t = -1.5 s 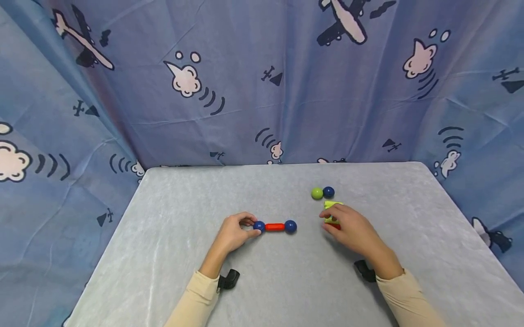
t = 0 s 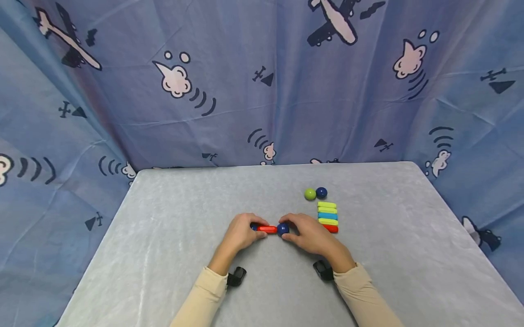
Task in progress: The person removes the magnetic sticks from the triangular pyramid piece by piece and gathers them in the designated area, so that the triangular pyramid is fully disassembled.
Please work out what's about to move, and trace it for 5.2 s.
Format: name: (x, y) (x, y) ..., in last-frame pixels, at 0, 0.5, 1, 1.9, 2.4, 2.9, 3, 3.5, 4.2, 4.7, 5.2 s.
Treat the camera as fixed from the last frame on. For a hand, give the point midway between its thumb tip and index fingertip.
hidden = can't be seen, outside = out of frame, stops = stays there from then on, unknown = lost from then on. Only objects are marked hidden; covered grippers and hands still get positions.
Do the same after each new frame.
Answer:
blue magnetic ball: (283, 229) (283, 230) (286, 218) (282, 213) (293, 205) (314, 194) (320, 192) (333, 186) (335, 192) stops
red magnetic stick: (268, 229) (267, 230) (257, 225) (257, 228) stops
blue magnetic ball: (255, 227) (254, 228) (243, 224) (245, 227) stops
left hand: (277, 230) (276, 230) (266, 227) stops
right hand: (290, 230) (290, 229) (294, 218) (290, 213) (301, 205) (321, 195) (327, 192) (340, 186) (342, 192) stops

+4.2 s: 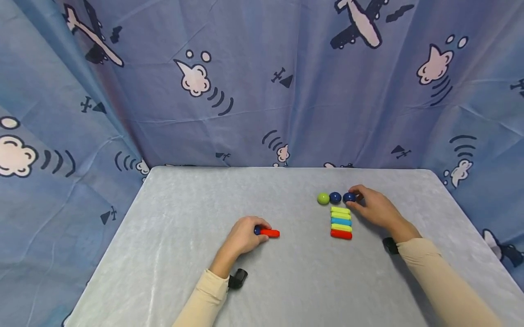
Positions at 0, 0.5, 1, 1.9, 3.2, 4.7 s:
red magnetic stick: (270, 233) (270, 233) (270, 233) (270, 233) (270, 232) (284, 229)
blue magnetic ball: (257, 231) (258, 230) (258, 230) (258, 230) (258, 230) (267, 233)
right hand: (356, 198) (355, 198) (355, 198) (356, 197) (316, 217) (297, 230)

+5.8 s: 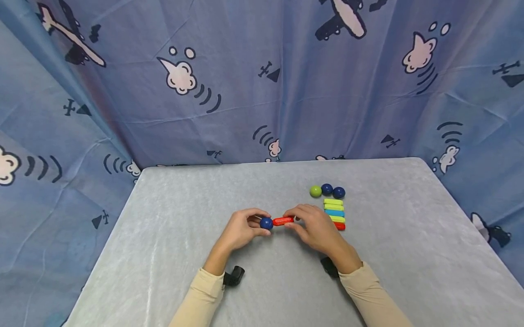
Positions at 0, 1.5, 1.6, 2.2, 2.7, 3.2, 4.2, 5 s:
red magnetic stick: (283, 221) (321, 217) (326, 217) (337, 222) (336, 227) (337, 231) stops
blue magnetic ball: (266, 223) (258, 222) (257, 225) (257, 232) stops
left hand: (280, 225) (271, 224) (270, 226) stops
right hand: (293, 223) (331, 219) (337, 220) (348, 223) (345, 229) (346, 232) (349, 234) (348, 228)

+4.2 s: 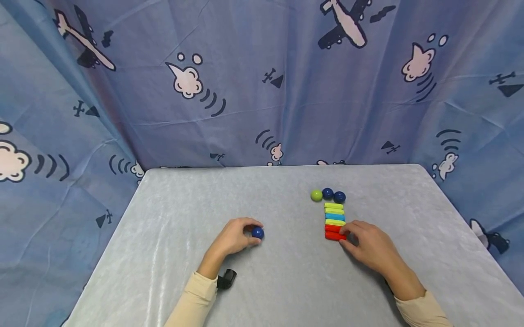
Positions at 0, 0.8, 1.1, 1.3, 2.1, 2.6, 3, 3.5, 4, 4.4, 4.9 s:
blue magnetic ball: (258, 233) (257, 233) (257, 233) (258, 233) (267, 226) (283, 212) (293, 202) (302, 198) (305, 195) stops
left hand: (272, 234) (271, 232) (272, 232) (271, 232) (280, 226) (296, 212) (305, 201) (313, 198) stops
right hand: (349, 238) (349, 232) (368, 216) (375, 214) (351, 238) stops

